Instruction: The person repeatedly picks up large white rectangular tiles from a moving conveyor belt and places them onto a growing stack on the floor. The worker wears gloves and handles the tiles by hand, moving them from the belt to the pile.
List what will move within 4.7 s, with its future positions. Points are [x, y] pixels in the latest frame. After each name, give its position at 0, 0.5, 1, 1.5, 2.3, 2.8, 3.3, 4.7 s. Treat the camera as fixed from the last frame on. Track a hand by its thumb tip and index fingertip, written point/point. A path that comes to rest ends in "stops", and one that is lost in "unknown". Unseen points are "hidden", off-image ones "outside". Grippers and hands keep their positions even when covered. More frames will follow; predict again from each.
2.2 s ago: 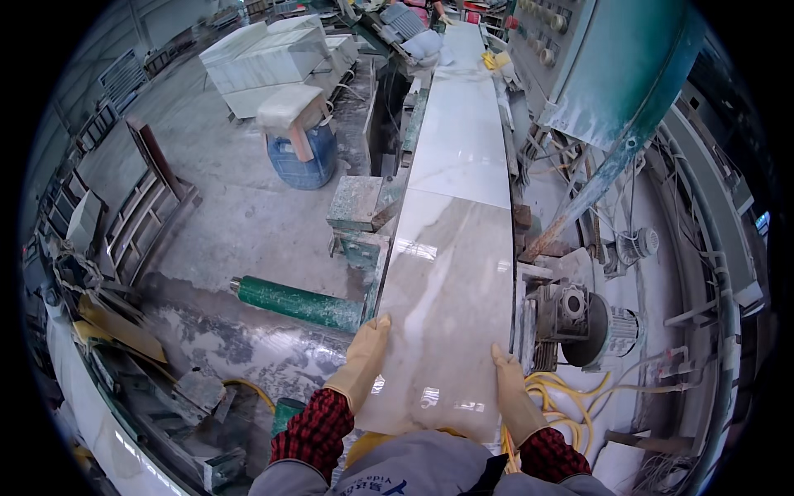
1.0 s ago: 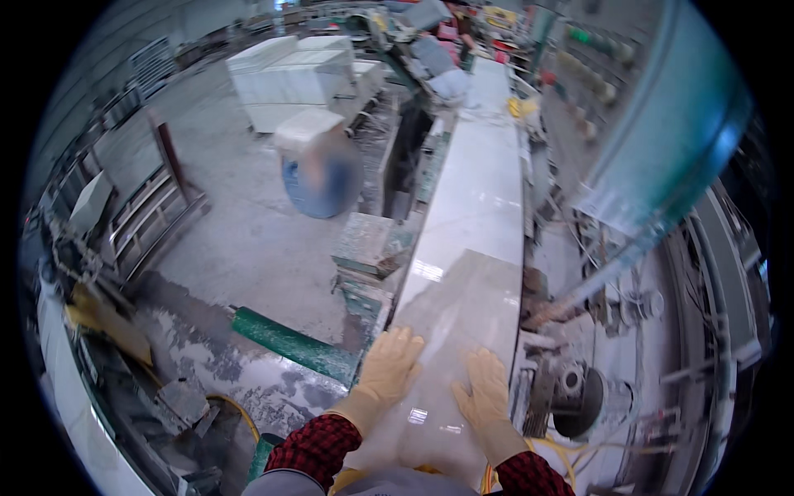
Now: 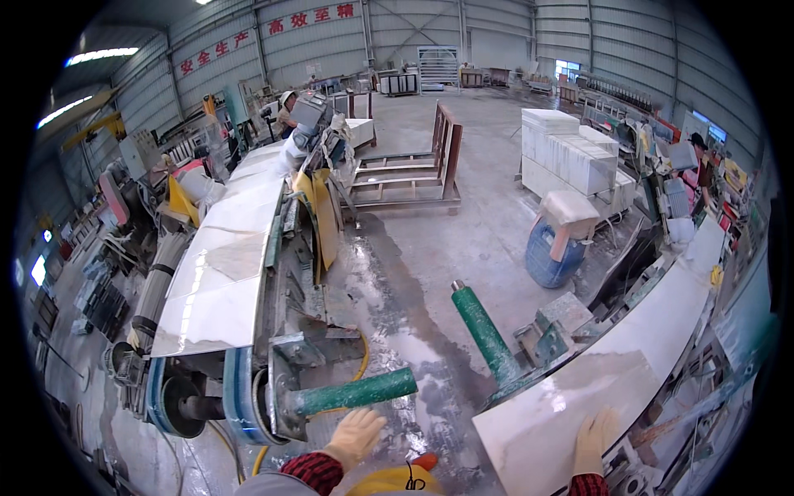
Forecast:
beige marbled tile with a white streak: [568, 413] [572, 419] [576, 418] [580, 402] stops
white marble tile with a brown-veined edge: [208, 315] [208, 315] [208, 315] [208, 315] [210, 328] [211, 333] [214, 332] [214, 339]
left hand: [379, 435]/[383, 425] [328, 489]/[324, 480] [302, 482]/[303, 476] outside outside [163, 400]/[160, 389] [182, 363]/[178, 349] [180, 367]/[177, 355]
right hand: [584, 421]/[604, 407] [488, 421]/[497, 403] [534, 470]/[543, 455] [425, 448]/[439, 436] [263, 347]/[263, 335] [267, 353]/[269, 338] [261, 364]/[261, 350] [261, 359]/[261, 345]

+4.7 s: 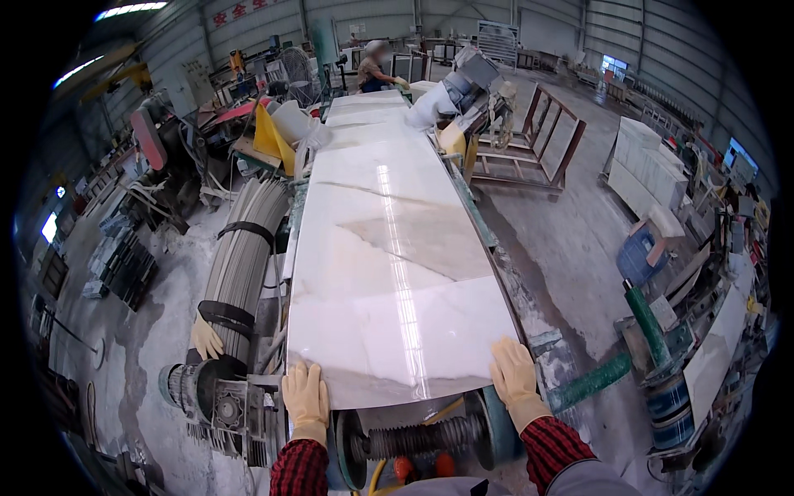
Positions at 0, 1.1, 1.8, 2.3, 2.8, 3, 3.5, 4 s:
white marble tile with a brown-veined edge: [399, 341] [401, 346] [402, 344] [402, 349] [401, 351] stops
left hand: [323, 384]/[315, 366] [324, 388]/[317, 371] [330, 389]/[323, 376] [332, 389]/[324, 376] [332, 391]/[324, 378] stops
right hand: [493, 363]/[494, 346] [496, 369]/[496, 355] [504, 368]/[504, 354] [509, 367]/[509, 351] [508, 369]/[508, 356] stops

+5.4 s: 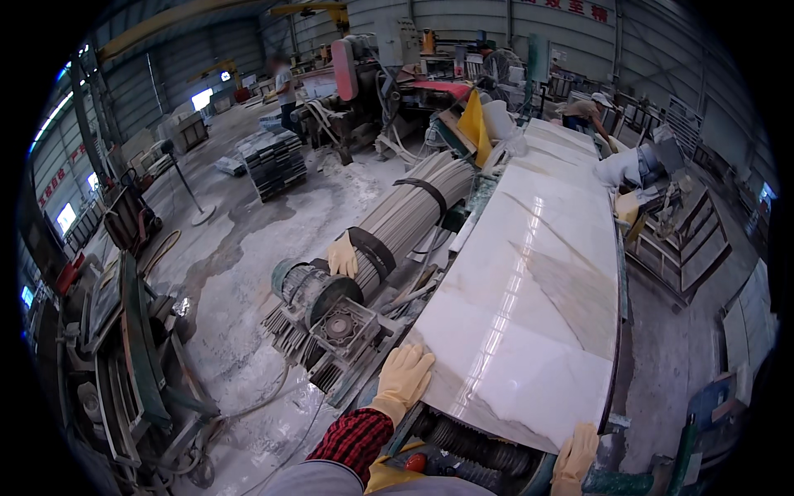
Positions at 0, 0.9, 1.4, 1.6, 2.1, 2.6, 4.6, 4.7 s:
white marble tile with a brown-veined edge: [509, 373] [508, 377] [508, 378] [507, 379] [506, 382] [503, 385] [498, 395] [498, 395]
left hand: [430, 373]/[432, 358] [427, 378]/[431, 362] [426, 379]/[429, 363] [426, 380]/[429, 364] [425, 381]/[427, 366] [423, 384]/[425, 369] [417, 390]/[419, 376] [417, 390]/[419, 376]
right hand: [572, 441]/[580, 430] [571, 445]/[578, 432] [570, 446]/[579, 434] [569, 447]/[578, 434] [569, 449]/[578, 438] [568, 452]/[578, 439] [563, 458]/[572, 447] [563, 458]/[572, 448]

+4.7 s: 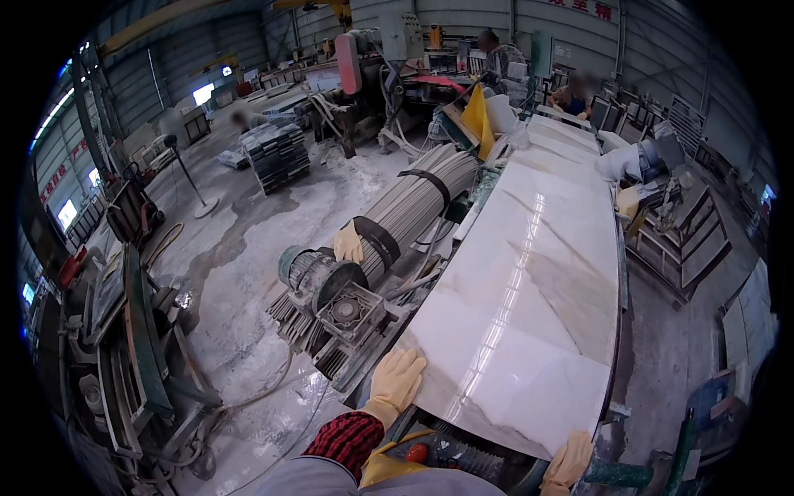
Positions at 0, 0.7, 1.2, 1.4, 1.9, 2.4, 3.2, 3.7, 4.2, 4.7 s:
white marble tile with a brown-veined edge: [501, 382] [509, 388] [509, 377] [509, 378] [512, 388] [498, 395] [486, 427] [489, 433] [617, 452] outside
left hand: [421, 376]/[424, 362] [398, 369]/[402, 354] [397, 369]/[402, 351] [396, 369]/[404, 352] [387, 366]/[394, 350] [393, 377]/[401, 360] [414, 405]/[434, 384] [458, 374]/[443, 355] [554, 399]/[528, 397] [641, 494]/outside
right hand: [565, 447]/[573, 437] [551, 447]/[560, 438] [553, 444]/[559, 439] [552, 445]/[560, 440] [547, 452]/[555, 445] [464, 449]/[457, 442] [465, 471]/[446, 470] [434, 472]/[436, 458] outside/[560, 495] unknown

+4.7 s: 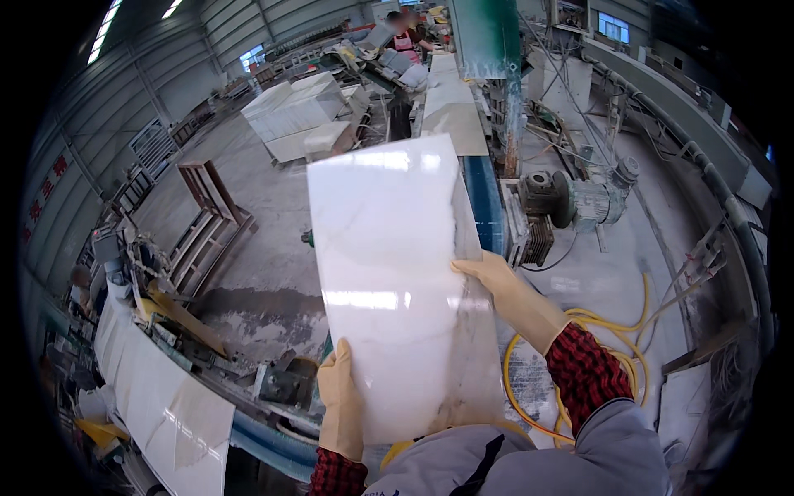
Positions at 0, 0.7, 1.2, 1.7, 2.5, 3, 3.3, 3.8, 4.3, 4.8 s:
white marble tile with a brown-veined edge: [402, 288] [451, 236] [450, 210] [453, 201] [449, 182] [448, 175] [447, 175] [449, 184] [452, 187] [455, 189]
left hand: [338, 338]/[355, 346] [408, 257]/[412, 274] [415, 246]/[420, 262] [415, 238]/[418, 256] [421, 222]/[414, 215] [447, 221]/[446, 204] [447, 220]/[446, 202] [443, 228]/[444, 213] [363, 288]/[355, 271] [345, 351]/[331, 342]
right hand: [455, 271]/[451, 253] [496, 240]/[514, 250] [512, 254]/[512, 263] [501, 264]/[506, 282] [502, 245]/[513, 248] [469, 228]/[472, 208] [469, 225]/[471, 207] [461, 247]/[459, 228] [424, 266]/[417, 251] [473, 262]/[462, 256]

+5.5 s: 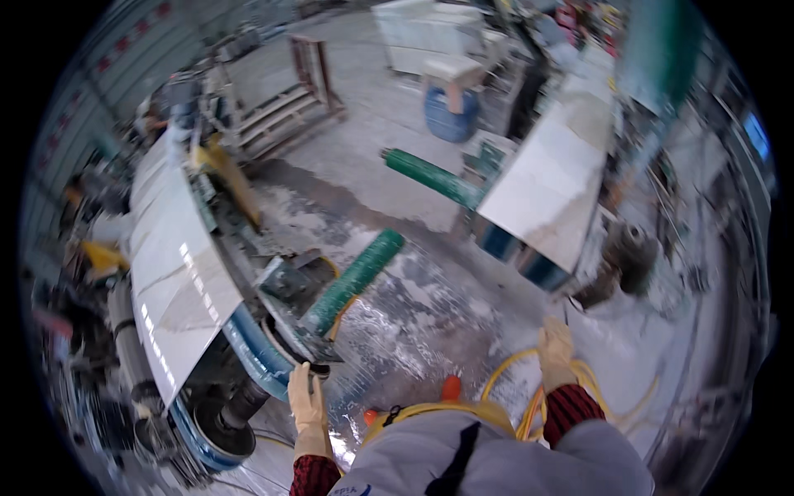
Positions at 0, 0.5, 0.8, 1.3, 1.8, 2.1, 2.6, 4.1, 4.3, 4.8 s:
white marble tile with a brown-veined edge: [546, 198] [546, 198] [546, 190] [548, 186] [551, 185] [550, 176] [547, 161] stops
left hand: [316, 379]/[307, 365] [309, 435]/[312, 425] [320, 462]/[323, 451] [354, 461]/[353, 447] [351, 464]/[352, 449] [347, 455]/[350, 439] [344, 438]/[348, 422] outside outside [204, 441]/[195, 433]
right hand: [541, 329]/[545, 316] [491, 326]/[498, 331] [530, 252]/[530, 242] [523, 232]/[522, 229] [487, 207]/[488, 209] [539, 233]/[542, 236] [578, 260]/[578, 255] [266, 356]/[265, 349] [256, 315]/[250, 300] [238, 287]/[230, 271]

